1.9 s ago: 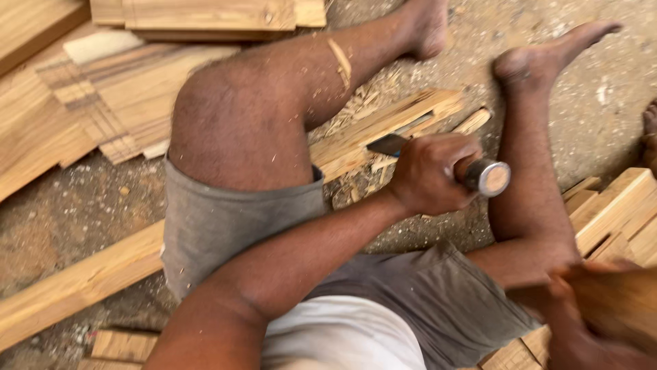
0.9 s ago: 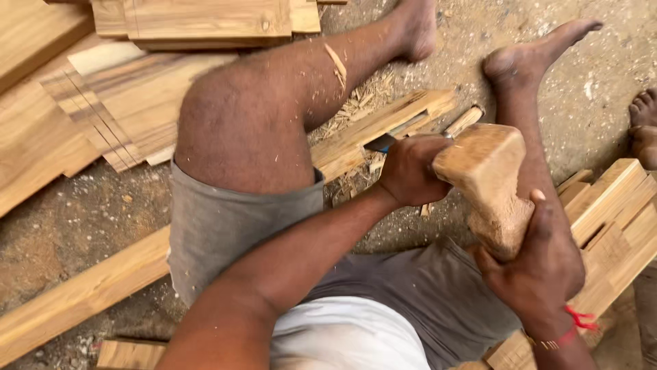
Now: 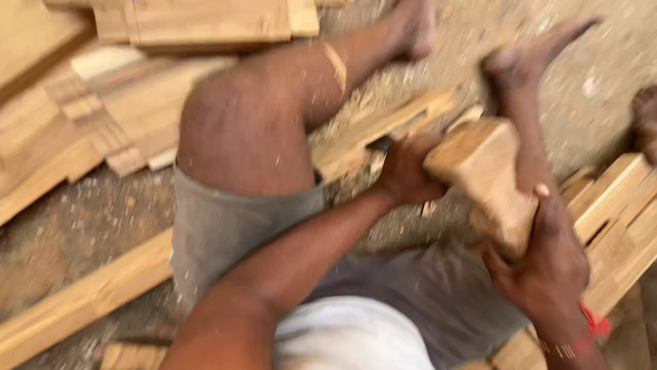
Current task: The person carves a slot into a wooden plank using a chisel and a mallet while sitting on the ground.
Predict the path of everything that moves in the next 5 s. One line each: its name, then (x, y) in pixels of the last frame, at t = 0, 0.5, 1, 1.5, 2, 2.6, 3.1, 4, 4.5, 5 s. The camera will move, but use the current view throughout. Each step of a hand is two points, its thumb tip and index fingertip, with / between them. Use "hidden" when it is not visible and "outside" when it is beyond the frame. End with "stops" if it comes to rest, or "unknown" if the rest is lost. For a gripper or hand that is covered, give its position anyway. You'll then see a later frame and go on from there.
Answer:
wide chisel with blue neck and brown handle: (409, 154) (430, 161) (435, 112) (403, 114) (414, 112) (442, 129) (441, 144) (465, 146) (449, 147) (449, 148)
wooden mallet: (491, 185) (559, 198) (485, 223) (406, 228) (433, 230) (609, 170) (587, 182) (596, 171) (540, 166) (622, 196)
left hand: (456, 167)/(452, 155) (453, 161)/(449, 151) (486, 127)/(475, 118) (454, 124)/(428, 129) (462, 121)/(438, 130) (472, 143)/(459, 135) (471, 153)/(460, 146) (502, 164)/(487, 151) (482, 156)/(495, 134) (468, 157)/(470, 146)
right hand: (500, 252)/(560, 206) (512, 247)/(556, 216) (449, 254)/(468, 211) (391, 257)/(398, 220) (416, 249)/(428, 208) (536, 224)/outside (533, 225)/(606, 152) (547, 235)/(599, 173) (539, 235)/(604, 180) (531, 227)/(564, 207)

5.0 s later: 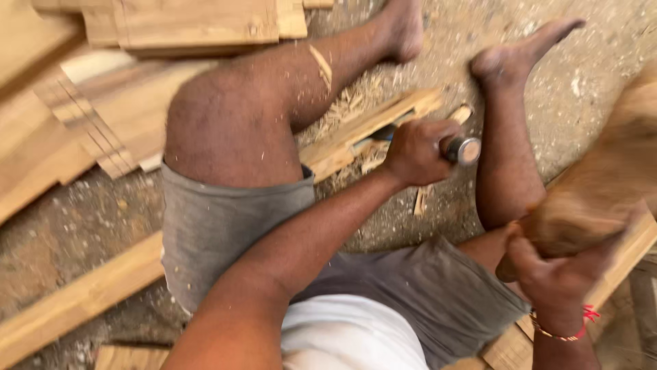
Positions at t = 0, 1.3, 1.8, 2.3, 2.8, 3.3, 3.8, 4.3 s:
wide chisel with blue neck and brown handle: (433, 143) (434, 51) (433, 63) (457, 102) (421, 73) (440, 92) (459, 111) (415, 124)
wooden mallet: (595, 185) (393, 235) stops
left hand: (452, 151)/(453, 140) (483, 60)/(468, 42) (474, 66)/(457, 58) (491, 123)/(489, 107) (465, 89)/(442, 93) (481, 106)/(459, 108) (500, 126)/(479, 120) (506, 145)/(486, 120)
right hand: (513, 219)/(544, 198) (398, 186)/(409, 160) (396, 157)/(399, 163) (433, 172)/(437, 161) (443, 173)/(445, 163) (440, 176)/(443, 164) (491, 138)/(492, 130) (448, 85)/(452, 74)

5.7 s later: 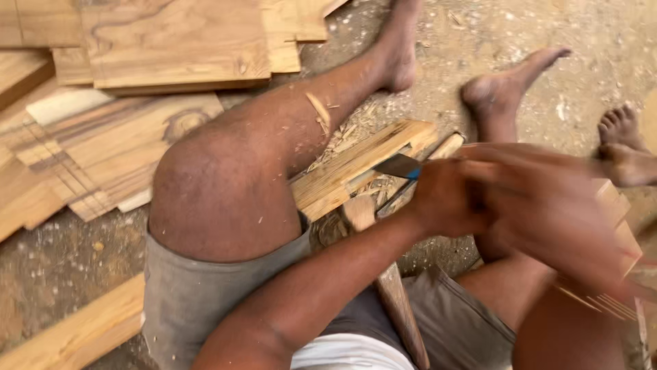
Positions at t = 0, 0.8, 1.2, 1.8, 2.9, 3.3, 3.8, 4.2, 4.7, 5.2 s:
wide chisel with blue neck and brown handle: (416, 171) (460, 188) (460, 189) (408, 172) (440, 157) (411, 125) (423, 131) (439, 135) (440, 146) (449, 159)
left hand: (501, 201)/(495, 175) (491, 206)/(485, 191) (486, 203)/(486, 185) (502, 196)/(489, 180) (483, 156)/(471, 152) (447, 138)/(435, 141) (463, 143)/(440, 143) (478, 146)/(453, 150) (479, 160)/(456, 160) (468, 201)/(475, 158)
right hand: (468, 156)/(463, 144) (484, 132)/(483, 123) (472, 89)/(475, 83) (455, 149)/(460, 140) outside (588, 249)/(564, 219) (499, 211)/(499, 197) (519, 216)/(519, 200) (570, 193)/(561, 182) (444, 161)/(446, 154)

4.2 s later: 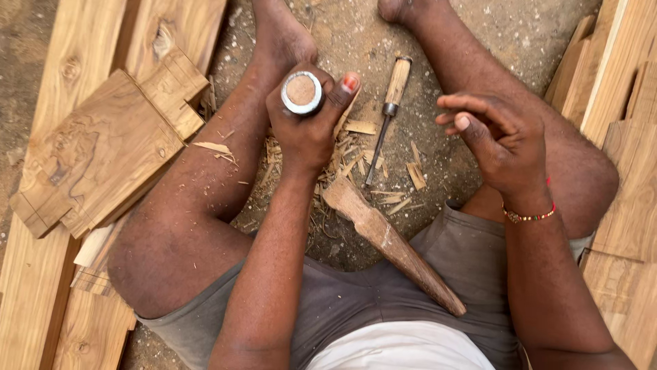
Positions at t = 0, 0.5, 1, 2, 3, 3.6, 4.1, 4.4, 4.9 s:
wide chisel with blue neck and brown handle: (303, 98) (316, 106) (341, 108) (384, 113) (375, 116) (369, 100) (371, 113) (344, 125) (377, 112)
left hand: (349, 80)/(332, 99) (364, 91)/(348, 105) (402, 131)/(376, 84) (422, 95)/(417, 94) (411, 111)/(402, 79) (402, 93)/(390, 92) (422, 98)/(400, 98) (415, 99)/(400, 83) (411, 104)/(391, 106)
right hand: (461, 113)/(452, 95) (415, 81)/(408, 72) (306, 126)/(313, 114) (305, 69)/(314, 52) (592, 23)/outside unknown

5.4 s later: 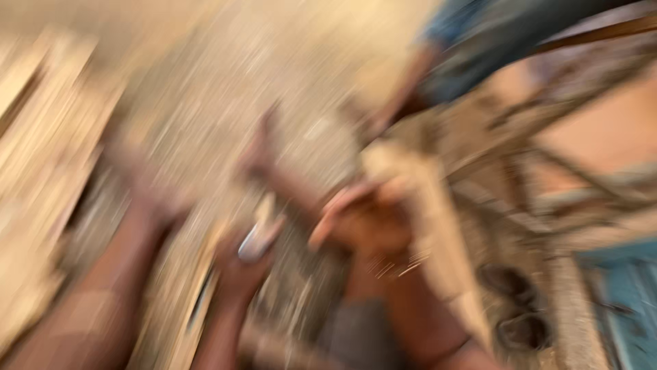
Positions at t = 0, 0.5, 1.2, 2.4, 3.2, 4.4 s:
wide chisel with blue neck and brown handle: (249, 247) (253, 246) (200, 278) (270, 256) (259, 238) (210, 268)
left hand: (278, 236)/(265, 238) (279, 230)/(267, 231) (275, 241)/(245, 221) (310, 238)/(293, 239) (278, 222)/(274, 226) (277, 240)/(259, 227)
right hand: (350, 189)/(323, 184) (232, 225)/(223, 223) (203, 251)/(209, 243) (320, 227)/(303, 224) (200, 239)/(211, 201) (196, 265)/(199, 186)

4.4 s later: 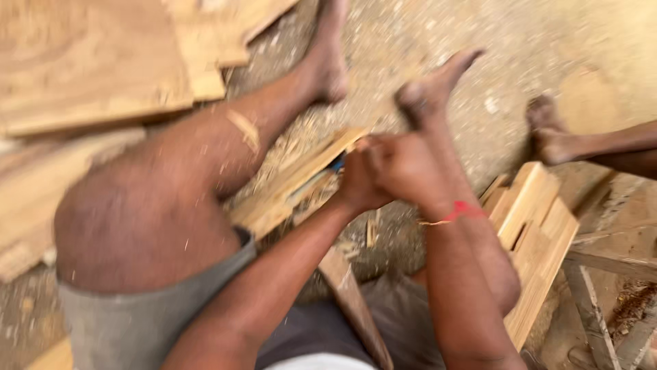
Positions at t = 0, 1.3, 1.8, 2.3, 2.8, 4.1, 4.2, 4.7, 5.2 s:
wide chisel with blue neck and brown handle: (347, 162) (395, 205) (488, 185) (459, 205) (454, 203) (421, 199) (419, 197) (414, 178) (391, 176)
long wooden plank with a slot: (262, 211) (262, 211) (340, 137) (311, 151) (227, 160) (246, 184) (244, 187) (250, 188) (280, 184)
left hand: (423, 187)/(415, 162) (425, 30)/(415, 29) outside/(376, 4) outside/(374, 18) (95, 294)/(63, 251) (88, 321)/(64, 304) (94, 325)/(73, 302) (79, 337)/(56, 297) (20, 238)/(16, 210)
right hand: (362, 156)/(418, 82) (453, 65)/(558, 50) (461, 192)/(449, 176) (448, 197)/(439, 183) (437, 204)/(428, 190) (399, 209)/(399, 195) (398, 217)/(400, 188) (391, 213)/(409, 170) (372, 210)/(394, 166)

